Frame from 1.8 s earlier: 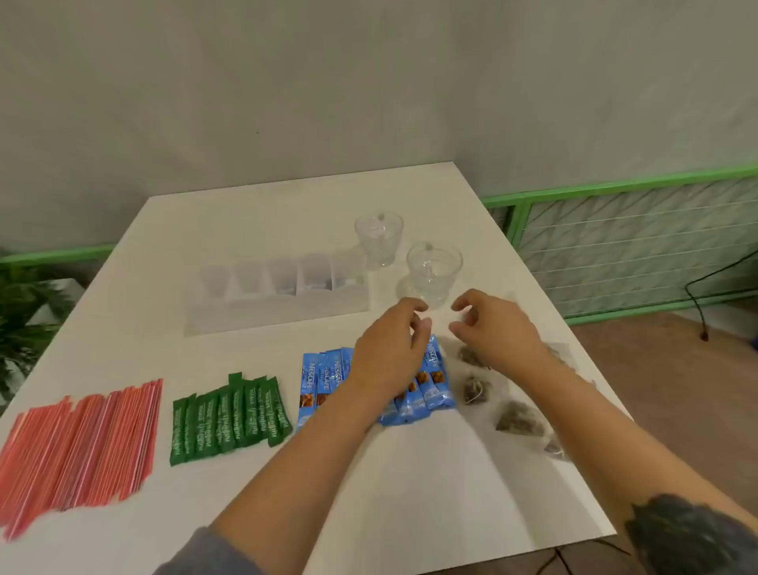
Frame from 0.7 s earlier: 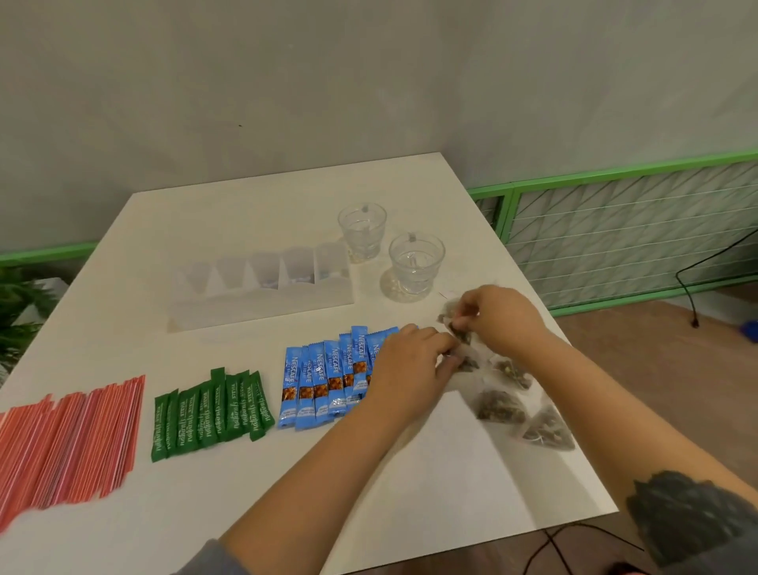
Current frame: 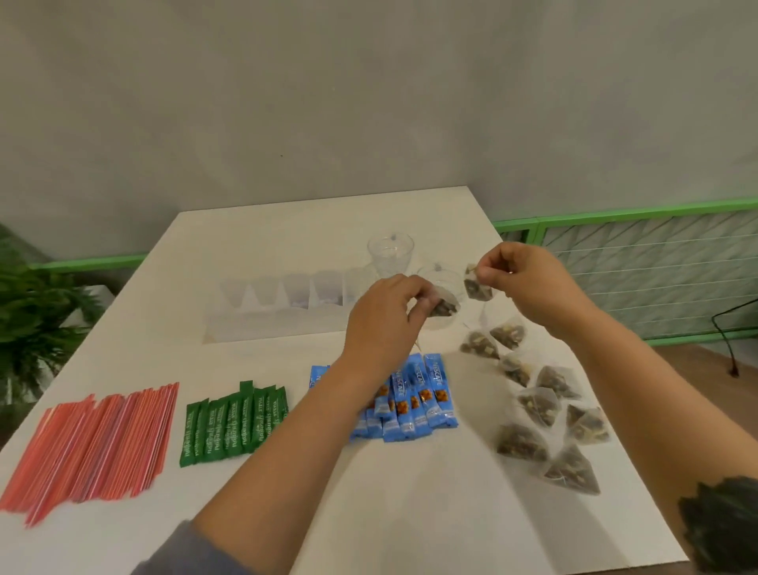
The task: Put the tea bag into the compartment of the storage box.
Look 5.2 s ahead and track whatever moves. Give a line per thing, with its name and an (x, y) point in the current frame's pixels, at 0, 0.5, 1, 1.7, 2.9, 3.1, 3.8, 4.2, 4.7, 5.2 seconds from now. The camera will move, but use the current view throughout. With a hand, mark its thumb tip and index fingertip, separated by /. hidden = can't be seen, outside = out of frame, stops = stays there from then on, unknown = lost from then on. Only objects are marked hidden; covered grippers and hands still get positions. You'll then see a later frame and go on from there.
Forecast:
pyramid tea bag: (442, 305) (372, 231) (363, 276) (355, 292) hidden hidden hidden hidden hidden hidden
pyramid tea bag: (477, 285) (420, 244) (368, 229) (354, 283) hidden hidden hidden hidden hidden hidden
pyramid tea bag: (478, 345) (478, 345) (478, 345) (478, 345) (478, 345) (478, 345) (484, 349) (482, 335) (465, 271) (377, 215)
pyramid tea bag: (508, 334) (508, 334) (508, 334) (508, 334) hidden hidden (500, 334) (507, 323) (506, 262) (435, 202)
left hand: (433, 290)/(434, 293) (361, 222)/(365, 228) (359, 263)/(360, 266) (358, 271)/(364, 272) (410, 268)/(420, 254) (445, 287)/(454, 272) (479, 347)/(481, 336) (475, 325)/(474, 324) (453, 269)/(451, 269) (365, 211)/(364, 211)
right hand: (476, 269)/(478, 275) (424, 232)/(423, 236) (377, 219)/(374, 221) (357, 278)/(354, 276) (417, 269)/(417, 264) (474, 277)/(468, 268) (512, 340)/(500, 333) (529, 320)/(512, 319) (520, 260)/(509, 259) (450, 204)/(439, 196)

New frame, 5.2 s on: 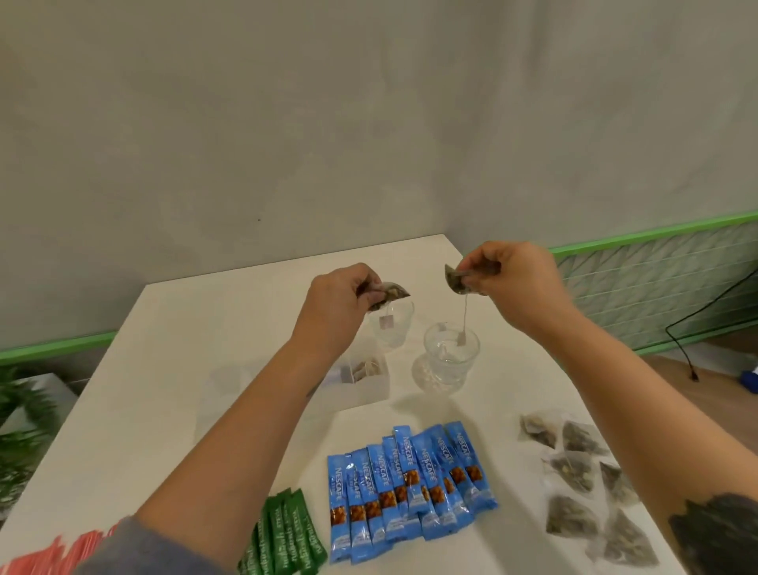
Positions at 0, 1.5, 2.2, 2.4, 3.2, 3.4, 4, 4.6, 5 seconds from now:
pyramid tea bag: (391, 293) (356, 351) hidden hidden hidden hidden hidden hidden hidden
pyramid tea bag: (455, 280) (358, 362) hidden hidden hidden hidden hidden hidden hidden
pyramid tea bag: (538, 429) (538, 429) (538, 429) (538, 429) (538, 429) (538, 429) (547, 428) (545, 407) (537, 363)
pyramid tea bag: (582, 437) (582, 437) (582, 437) (582, 437) (582, 437) (582, 437) (583, 439) (581, 431) (584, 384)
left hand: (378, 289)/(377, 290) (359, 348)/(366, 341) (354, 360)/(367, 363) (355, 360)/(372, 362) (492, 371)/(496, 352) (530, 397)/(535, 373) (547, 438)/(544, 396) (538, 407)/(538, 402) (533, 366)/(533, 362)
right hand: (467, 279)/(458, 273) (364, 353)/(362, 354) (367, 387)/(372, 384) (363, 388)/(366, 374) (518, 374)/(509, 357) (582, 391)/(568, 373) (591, 432)/(589, 399) (600, 427)/(589, 425) (602, 387)/(592, 381)

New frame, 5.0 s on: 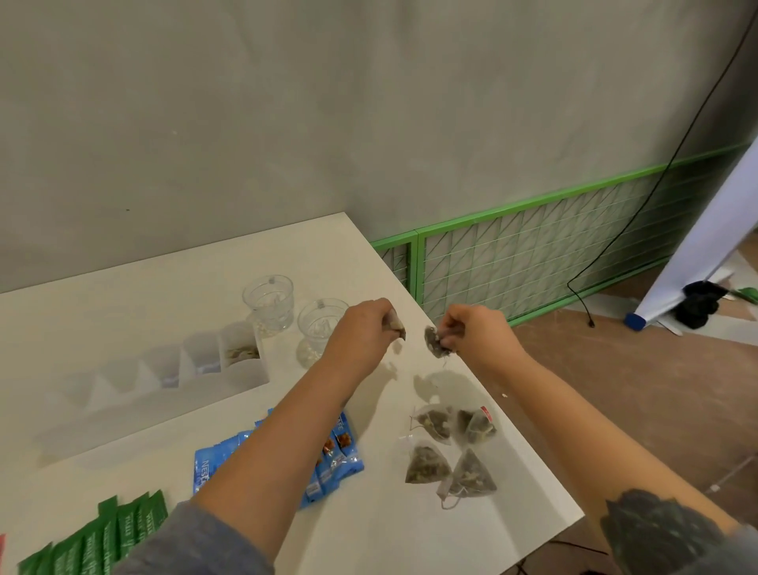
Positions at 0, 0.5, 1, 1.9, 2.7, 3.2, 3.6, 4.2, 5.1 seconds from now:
pyramid tea bag: (396, 327) (326, 287) (227, 281) (238, 350) hidden hidden hidden hidden hidden
pyramid tea bag: (436, 341) (365, 281) (246, 261) (205, 288) (233, 352) hidden hidden hidden hidden
left hand: (394, 331)/(394, 327) (328, 294)/(326, 288) (233, 287)/(227, 282) (235, 340)/(241, 332) (225, 325)/(241, 320) (234, 344)/(254, 346) (231, 340)/(244, 345) (307, 339)/(315, 325) (436, 425)/(456, 403)
right hand: (454, 342)/(443, 337) (380, 283)/(371, 277) (266, 264)/(251, 255) (225, 289)/(207, 281) (230, 360)/(231, 349) (222, 387)/(230, 362) (229, 360)/(219, 341) (337, 336)/(322, 318) (481, 420)/(461, 401)

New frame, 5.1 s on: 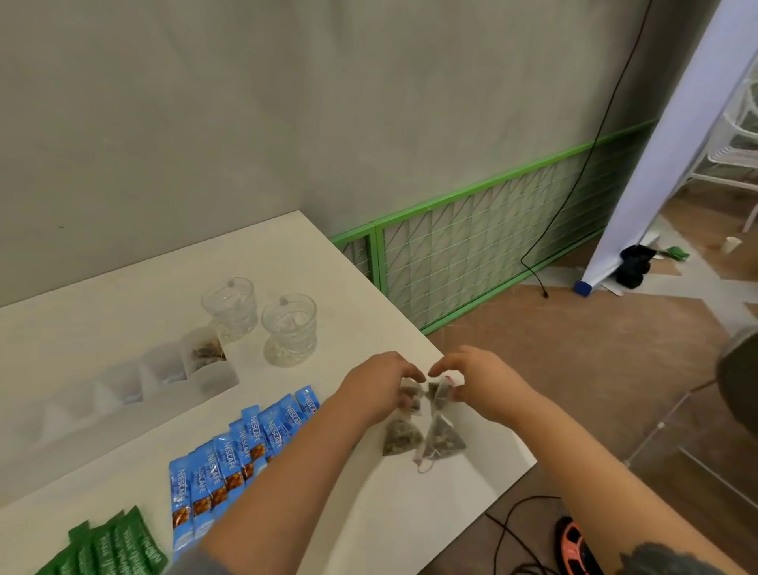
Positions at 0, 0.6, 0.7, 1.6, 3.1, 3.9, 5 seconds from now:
pyramid tea bag: (410, 395) (402, 378) (398, 368) (267, 298) (195, 349) hidden hidden
pyramid tea bag: (441, 391) (442, 379) (440, 368) (305, 299) (189, 355) (198, 349) hidden
left hand: (407, 399)/(424, 376) (393, 369)/(404, 371) (389, 363)/(399, 363) (260, 293)/(269, 291) (189, 336)/(207, 319) (187, 348)/(214, 339) (330, 362)/(338, 332)
right hand: (446, 387)/(428, 373) (454, 377)/(440, 379) (448, 370)/(438, 371) (320, 297)/(312, 297) (198, 348)/(190, 339) (192, 382)/(190, 356) (358, 350)/(354, 336)

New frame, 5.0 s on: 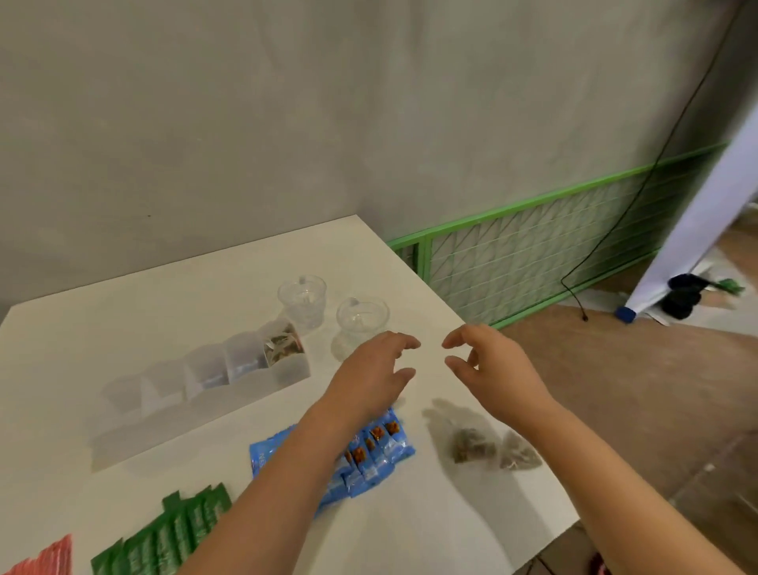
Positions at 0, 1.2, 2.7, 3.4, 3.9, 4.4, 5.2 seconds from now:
pyramid tea bag: (473, 446) (484, 441) (259, 293) (265, 310) (269, 333) (272, 341) (281, 339)
pyramid tea bag: (518, 453) (511, 446) (293, 299) (290, 303) (278, 335) (281, 347) (283, 345)
left hand: (413, 364)/(421, 336) (478, 438)/(475, 429) (256, 295)/(259, 290) (262, 316)/(266, 310) (267, 337)/(273, 341) (275, 330)/(289, 327) (289, 348)/(293, 325)
right hand: (445, 355)/(440, 342) (518, 447)/(500, 442) (294, 298)/(274, 290) (292, 303)/(271, 296) (287, 330)/(269, 323) (285, 344)/(279, 331) (282, 351)/(293, 364)

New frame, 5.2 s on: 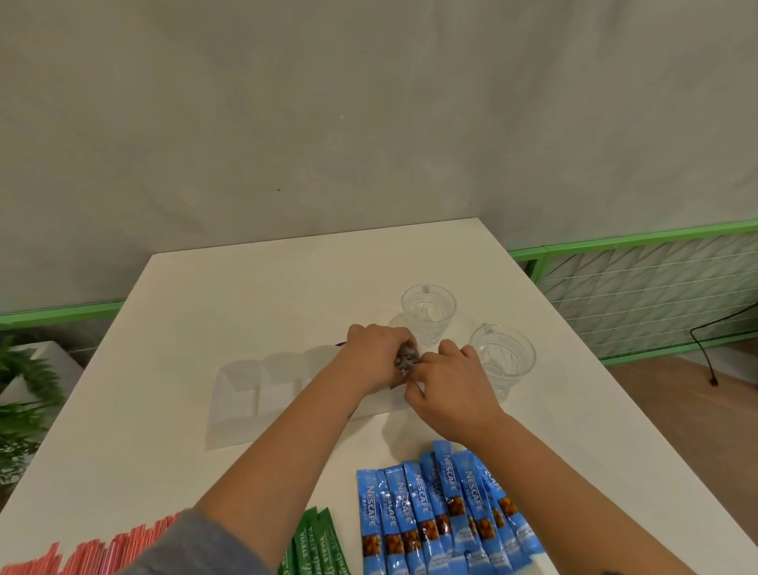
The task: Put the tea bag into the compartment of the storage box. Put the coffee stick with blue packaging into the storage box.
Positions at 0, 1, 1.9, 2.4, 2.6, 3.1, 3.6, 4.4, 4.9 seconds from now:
blue coffee stick: (505, 500) (505, 500) (505, 500) (508, 479) (506, 472) (480, 447) (380, 361) (351, 350) (353, 348)
blue coffee stick: (524, 497) (524, 497) (523, 487) (526, 484) (526, 477) (518, 460) (475, 390) (392, 327) (369, 338)
left hand: (410, 369)/(415, 341) (413, 355)/(413, 340) (494, 487)/(480, 444) (501, 499)/(483, 463) (499, 480)/(482, 458) (503, 454)/(495, 442) (377, 343)/(375, 339) (351, 340)/(347, 335) (353, 334)/(344, 332)
right hand: (412, 378)/(413, 389) (455, 377)/(424, 342) (498, 494)/(522, 455) (522, 507)/(533, 472) (520, 505)/(530, 468) (499, 483)/(504, 468) (462, 372)/(482, 391) (397, 313)/(398, 317) (367, 326)/(374, 322)

